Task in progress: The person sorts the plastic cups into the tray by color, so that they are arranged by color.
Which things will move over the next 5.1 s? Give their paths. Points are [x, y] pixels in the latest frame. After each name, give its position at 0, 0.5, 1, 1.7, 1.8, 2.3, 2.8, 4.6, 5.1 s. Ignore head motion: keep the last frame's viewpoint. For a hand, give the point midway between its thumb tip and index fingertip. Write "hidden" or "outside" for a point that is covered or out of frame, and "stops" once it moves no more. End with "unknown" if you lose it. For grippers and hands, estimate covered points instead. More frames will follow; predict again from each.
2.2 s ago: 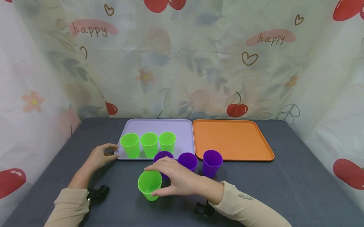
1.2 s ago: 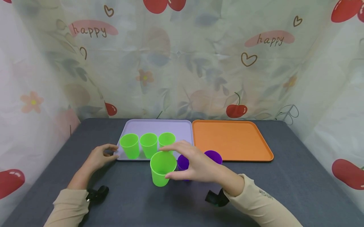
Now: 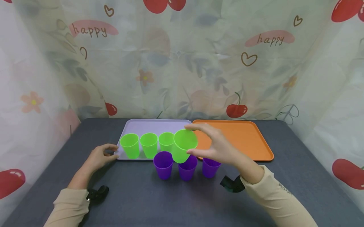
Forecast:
green plastic cup: [184, 146] [191, 137] [193, 133] [191, 133] [190, 133] [189, 137] [188, 141] [186, 143] [186, 143]
right hand: [186, 139] [193, 131] [194, 127] [190, 126] [189, 127] [188, 131] [187, 134] [197, 124] [217, 126]

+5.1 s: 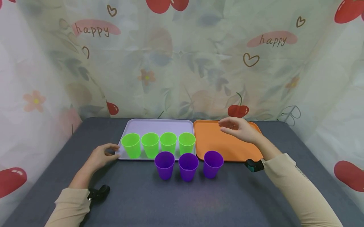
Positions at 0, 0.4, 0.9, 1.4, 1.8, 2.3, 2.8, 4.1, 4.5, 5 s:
purple plastic cup: [165, 165] [165, 165] [165, 165] [165, 165] [165, 165] [165, 165] [165, 165] [161, 156] [162, 146] [172, 136]
right hand: [219, 126] [236, 133] [257, 144] [262, 152] [262, 153] unknown

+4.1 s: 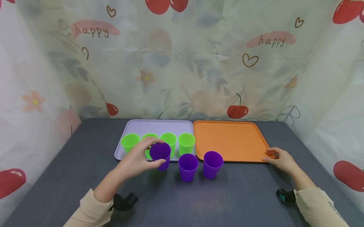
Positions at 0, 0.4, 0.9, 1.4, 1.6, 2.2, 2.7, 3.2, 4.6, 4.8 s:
purple plastic cup: [161, 156] [161, 147] [171, 137] [183, 129] [188, 127] [203, 130] [207, 135] [208, 140] [207, 144] [206, 144]
left hand: [165, 151] [166, 143] [176, 134] [186, 127] [192, 127] [205, 130] [209, 133] [211, 137] stops

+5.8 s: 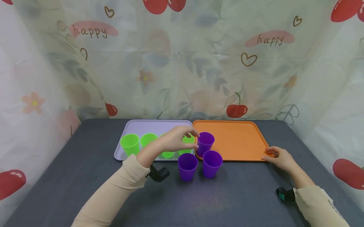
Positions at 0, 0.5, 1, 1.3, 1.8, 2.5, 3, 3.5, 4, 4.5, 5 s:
purple plastic cup: [187, 167] [187, 167] [187, 167] [187, 167] [188, 167] [188, 164] [188, 161] [191, 152] [201, 139] [217, 133] [227, 138]
left hand: [197, 142] [192, 153] [191, 159] [191, 160] [191, 160] [192, 158] [192, 155] [195, 147] [204, 135] [219, 131] [229, 136]

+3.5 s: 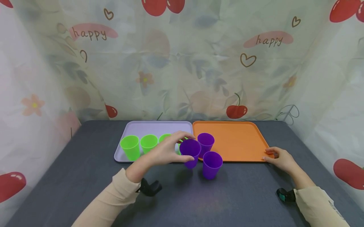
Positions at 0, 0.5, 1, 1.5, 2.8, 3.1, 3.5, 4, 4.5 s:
purple plastic cup: [191, 153] [200, 140] [216, 134] [227, 138] [224, 146] stops
left hand: [194, 148] [204, 136] [218, 132] [229, 136] [227, 141] [226, 140] [226, 139] [219, 140] [212, 152]

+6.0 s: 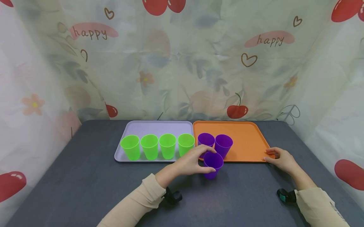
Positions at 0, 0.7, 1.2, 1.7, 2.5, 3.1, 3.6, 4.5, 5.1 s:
purple plastic cup: [213, 165] [214, 164] [218, 163] [226, 162] [241, 156] [246, 152] [244, 147] stops
left hand: [214, 160] [214, 159] [219, 159] [227, 158] [241, 153] [246, 149] [245, 144] stops

